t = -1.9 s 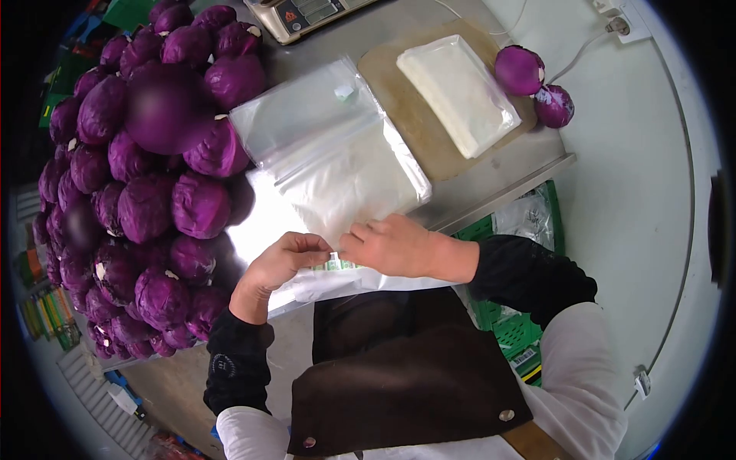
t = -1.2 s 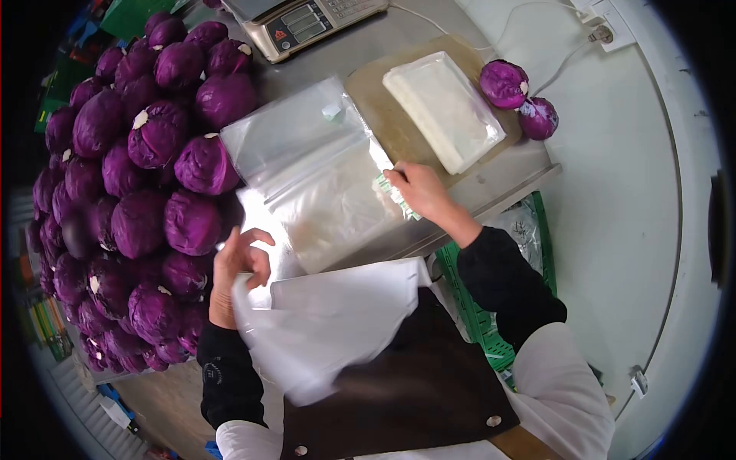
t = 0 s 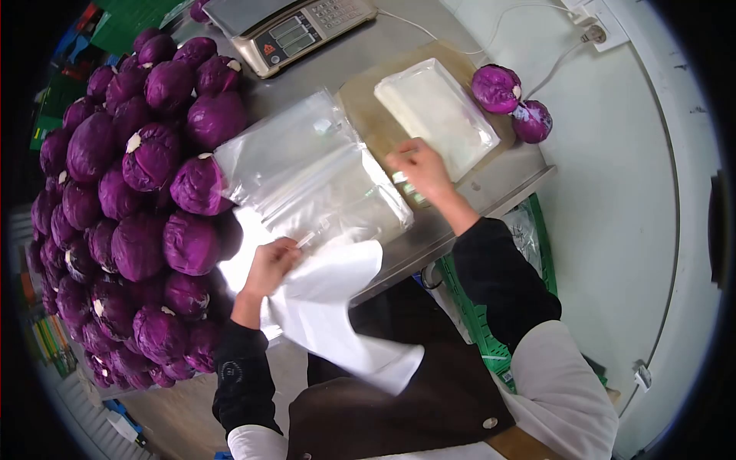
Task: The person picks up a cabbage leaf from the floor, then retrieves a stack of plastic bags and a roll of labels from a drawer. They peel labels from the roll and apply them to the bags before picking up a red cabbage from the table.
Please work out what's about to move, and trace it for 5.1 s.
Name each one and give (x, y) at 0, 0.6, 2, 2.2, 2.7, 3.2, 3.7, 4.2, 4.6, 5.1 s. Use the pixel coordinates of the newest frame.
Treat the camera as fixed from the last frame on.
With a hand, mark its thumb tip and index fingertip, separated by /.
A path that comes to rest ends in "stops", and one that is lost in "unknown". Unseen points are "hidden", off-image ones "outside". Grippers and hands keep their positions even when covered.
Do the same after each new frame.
white label backing sheet: (328, 305) (331, 313) (347, 282) (347, 287) (349, 287) (353, 286) (264, 215) (356, 315) (362, 303) (375, 322)
strip of green labels: (408, 187) (408, 172) hidden hidden hidden hidden hidden hidden hidden hidden
strip of green labels: hidden hidden hidden hidden hidden hidden hidden (277, 283) (297, 310) (326, 296)
left hand: (295, 256)/(293, 250) (280, 246)/(287, 244) (304, 256)/(300, 253) (305, 255)/(301, 254) (305, 255)/(300, 252) (304, 254)/(300, 251) (191, 207)/(194, 199) (264, 243)/(257, 221) (281, 258)/(282, 246) (303, 293)/(300, 287)
right hand: (392, 160)/(401, 152) (390, 157)/(401, 140) (368, 184)/(366, 164) (372, 162)/(364, 151) (377, 173)/(383, 170) (370, 191)/(383, 180) (333, 198)/(330, 178) (312, 279)/(318, 279) (324, 329)/(329, 306) (354, 309)/(356, 299)

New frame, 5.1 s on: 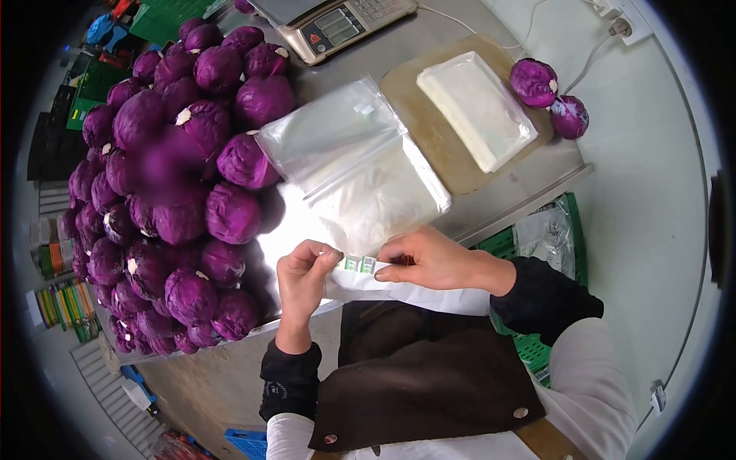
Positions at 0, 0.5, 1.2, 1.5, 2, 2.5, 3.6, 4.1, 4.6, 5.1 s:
white label backing sheet: (403, 290) (414, 290) (399, 291) (396, 291) (278, 233) (153, 180) stops
strip of green labels: (359, 264) (375, 264) (348, 257) (351, 264) (415, 170) hidden hidden hidden hidden hidden
stack of clear plastic bags: (376, 198) (376, 198) (376, 198) (376, 198) (376, 198) (368, 204) (379, 199) (376, 200) (372, 196) (342, 225)
left hand: (337, 261)/(335, 254) (367, 272)/(366, 260) (349, 273)/(351, 265) (346, 271)/(348, 257) (171, 266)/(171, 256) (275, 229)/(270, 221) (346, 228)/(344, 219) (350, 226)/(347, 220) (324, 203)/(326, 208) (151, 230)/(139, 237)
right hand: (384, 279)/(388, 270) (375, 257)/(377, 248) (351, 256)/(362, 245) (345, 260)/(360, 249) (418, 151)/(417, 159) (407, 171)/(427, 170) (415, 160)/(428, 149) (407, 169)/(413, 153) (404, 117)/(406, 130) (234, 186)/(238, 156)

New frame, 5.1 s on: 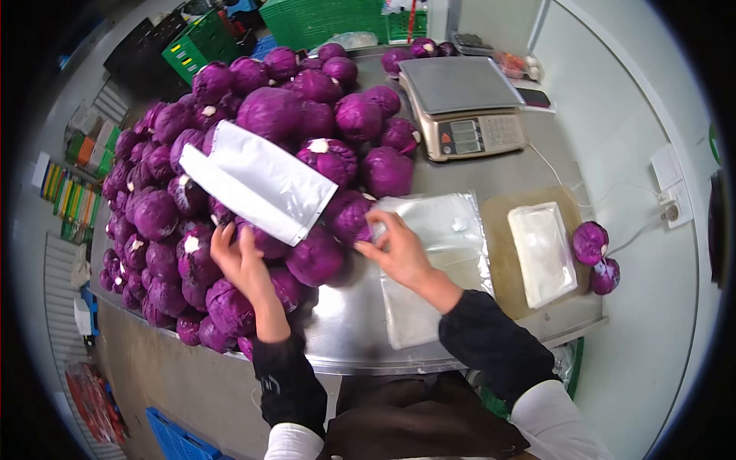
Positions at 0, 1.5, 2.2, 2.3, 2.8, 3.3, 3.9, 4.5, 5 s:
red cabbage with white stem: (328, 162) (328, 162) (328, 162) (328, 162) (320, 165) (203, 121) (219, 252) (220, 170) (185, 134)
left hand: (247, 232)/(225, 227) (266, 338)/(263, 336) (310, 331)/(306, 313) (311, 276)/(297, 252) (323, 179)/(293, 177) (223, 170)/(207, 157) (295, 274)/(314, 261) (178, 224)/(205, 186) (209, 199)/(197, 183)
right hand: (360, 247)/(371, 221) (314, 409)/(311, 402) (344, 200)/(352, 184) (351, 182)/(362, 170) (330, 156)/(345, 145) (250, 112)/(259, 103) (262, 247)/(263, 196) (249, 140)/(248, 120) (201, 134)/(207, 102)

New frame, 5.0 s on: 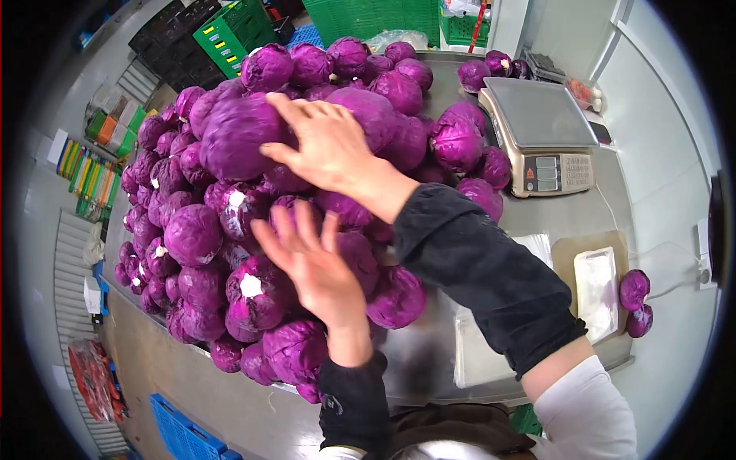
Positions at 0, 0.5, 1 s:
red cabbage with white stem: (244, 138) (227, 154) (227, 154)
left hand: (301, 255)/(269, 218) (242, 243)/(218, 228) (438, 315)/(436, 304)
right hand: (272, 143)/(281, 97) (312, 161)/(315, 144) (430, 240)/(432, 224)

